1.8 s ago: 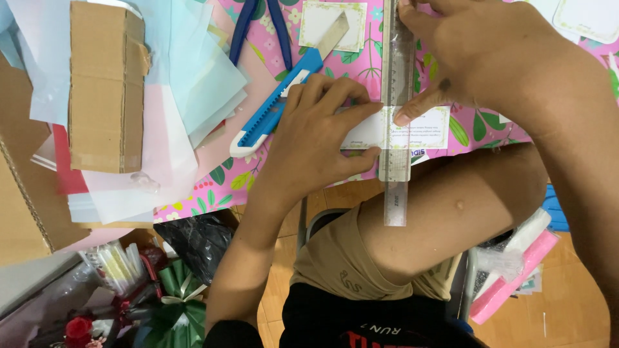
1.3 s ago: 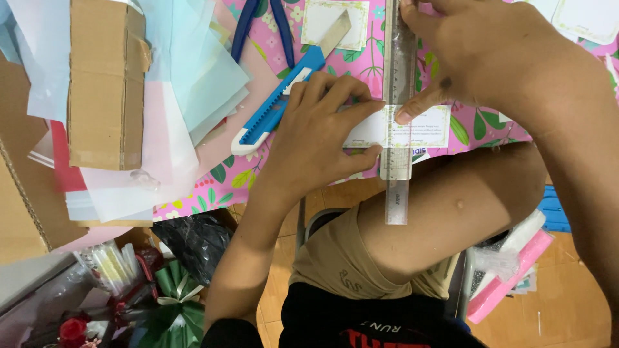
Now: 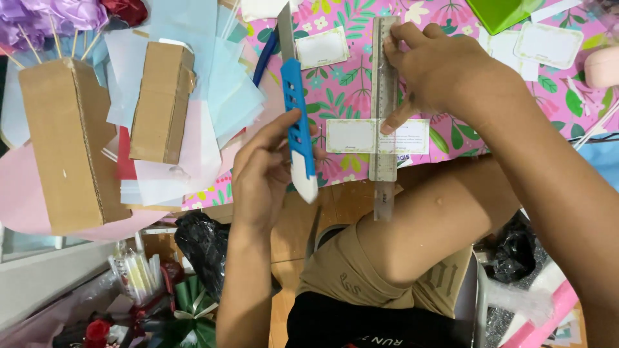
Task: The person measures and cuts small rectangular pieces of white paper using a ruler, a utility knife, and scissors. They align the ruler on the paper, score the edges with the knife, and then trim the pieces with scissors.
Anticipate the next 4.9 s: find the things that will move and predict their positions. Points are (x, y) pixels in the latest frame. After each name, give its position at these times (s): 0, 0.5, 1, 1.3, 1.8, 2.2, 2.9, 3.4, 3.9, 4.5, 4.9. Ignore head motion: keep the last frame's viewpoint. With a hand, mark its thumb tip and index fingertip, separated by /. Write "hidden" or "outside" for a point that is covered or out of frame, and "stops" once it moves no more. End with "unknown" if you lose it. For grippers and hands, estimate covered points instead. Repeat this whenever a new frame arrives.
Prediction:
blue and white utility knife: (296, 114) (344, 168) (360, 195) (368, 198) (365, 225) (363, 232) (355, 231) (365, 191) (367, 211) (356, 227) (363, 192)
left hand: (283, 159)/(295, 117) (356, 167)/(343, 144) (366, 182)/(365, 163) (371, 183)/(371, 166) (370, 218)/(365, 195) (366, 224)/(364, 203) (362, 223)/(356, 201) (368, 187)/(365, 165) (372, 205)/(368, 182) (364, 217)/(358, 194) (366, 187)/(365, 163)

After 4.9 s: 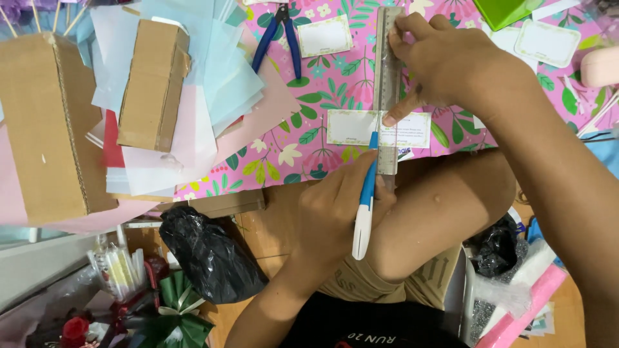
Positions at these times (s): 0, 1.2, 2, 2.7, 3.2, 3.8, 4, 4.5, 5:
blue and white utility knife: (368, 182) (362, 215) (297, 87) (290, 89) stops
clear plastic ruler: (390, 111) (393, 113) (419, 82) (458, 75) (453, 62) stops
blank white card with floral border: (352, 128) (352, 128) (364, 132) (371, 149) (390, 181) (416, 116) (409, 114) (400, 116) (406, 121)
white card with printed text: (405, 130) (405, 130) (416, 125) (407, 115) (386, 112) (386, 112) (386, 112) (386, 112) (388, 123)
left hand: (371, 178)/(371, 153) (367, 209)/(364, 184) (283, 103)/(308, 77) (380, 148)/(365, 128) (397, 165)/(392, 168) (350, 151)/(350, 132) (331, 148)/(331, 135) (322, 140)/(320, 128) (383, 154)/(384, 141)
right hand: (391, 128)/(399, 46) (391, 126)/(396, 38) (422, 149)/(411, 119) (477, 140)/(479, 109) (418, 187)/(429, 145) (435, 109)/(424, 86) (425, 104)/(411, 77) (404, 153)/(386, 84) (406, 152)/(390, 82)

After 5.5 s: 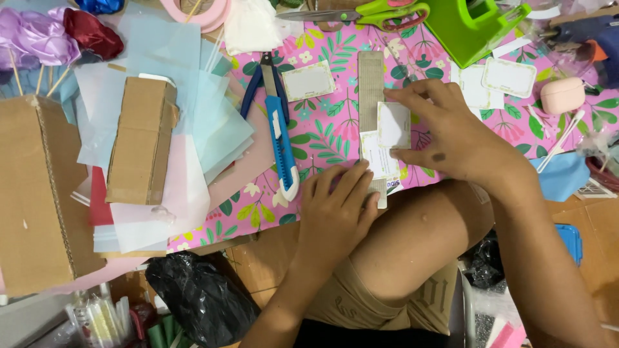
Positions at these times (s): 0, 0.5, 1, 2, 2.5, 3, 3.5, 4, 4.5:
grey metal ruler strip: (372, 129) (372, 129) (372, 129) (384, 126) stops
blank white card with floral border: (394, 126) (423, 104) (456, 91) stops
left hand: (375, 190)/(370, 175) (375, 191)/(377, 176) (376, 186)/(377, 173) (359, 186)/(371, 172) (358, 185)/(367, 174) (359, 184)/(368, 174) (355, 193)/(358, 186) (357, 193)/(360, 182) (355, 194)/(364, 176)
right hand: (396, 155)/(384, 96) (418, 132)/(421, 70) (402, 169)/(393, 138) (374, 164)/(376, 142) (377, 162)/(375, 142) stops

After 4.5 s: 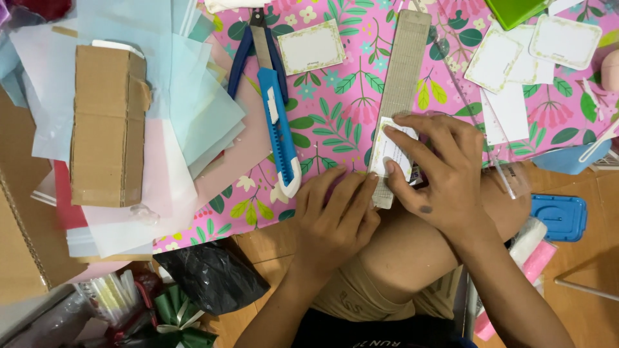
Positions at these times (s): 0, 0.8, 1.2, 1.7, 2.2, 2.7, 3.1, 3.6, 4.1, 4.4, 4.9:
blue and white utility knife: (275, 109) (275, 109) (272, 109) (278, 176) (326, 178) (347, 174) (349, 171) (342, 203) (358, 212) (359, 212) (365, 218)
white card with printed text: (394, 151) (396, 163) (401, 162) (400, 160) (393, 153) stops
left hand: (363, 197)/(374, 175) (381, 211)/(385, 184) (296, 157)/(269, 100) (344, 206)/(300, 191) (354, 181)/(351, 179) (362, 172)/(360, 177) (371, 170)/(366, 170) (362, 186)/(357, 157) (371, 191)/(373, 168) (371, 191)/(375, 168) (370, 193)/(381, 173)
right hand: (389, 153)/(385, 133) (390, 170)/(390, 131) (393, 177)/(391, 139) (392, 174)/(393, 138) (386, 166)/(385, 132) stops

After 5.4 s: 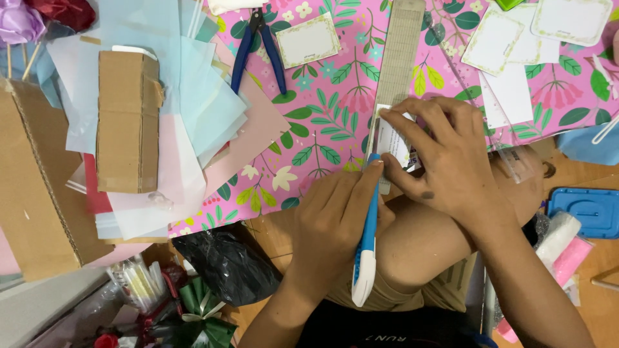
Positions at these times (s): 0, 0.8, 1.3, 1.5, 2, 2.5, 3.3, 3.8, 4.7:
blue and white utility knife: (369, 213) (366, 227) (360, 229) (357, 224) (359, 208) (344, 217) (353, 216) (357, 216) (363, 223)
left hand: (367, 185)/(379, 164) (363, 196)/(375, 174) (359, 199)/(369, 177) (357, 197)/(366, 173) (360, 181)/(368, 159) (352, 190)/(355, 167) (358, 190)/(363, 168) (360, 191)/(365, 167) (361, 197)/(371, 172)

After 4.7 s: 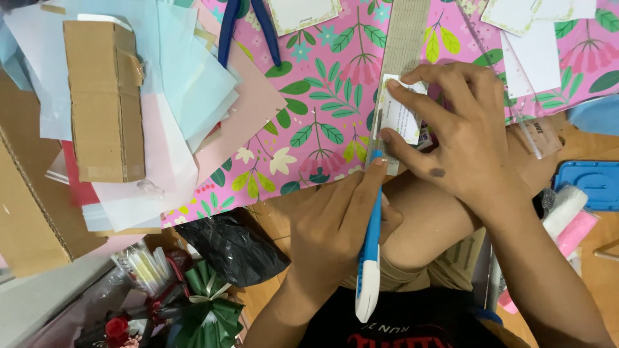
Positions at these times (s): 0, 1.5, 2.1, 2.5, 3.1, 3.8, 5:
blue and white utility knife: (372, 218) (369, 183) (376, 192) (374, 198) (373, 210) (372, 223) (367, 236)
left hand: (369, 188)/(381, 160) (373, 150)/(385, 128) (368, 159)/(387, 134) (366, 169)/(385, 143) (364, 182)/(381, 156) (365, 194)/(380, 164) (364, 205)/(375, 175)

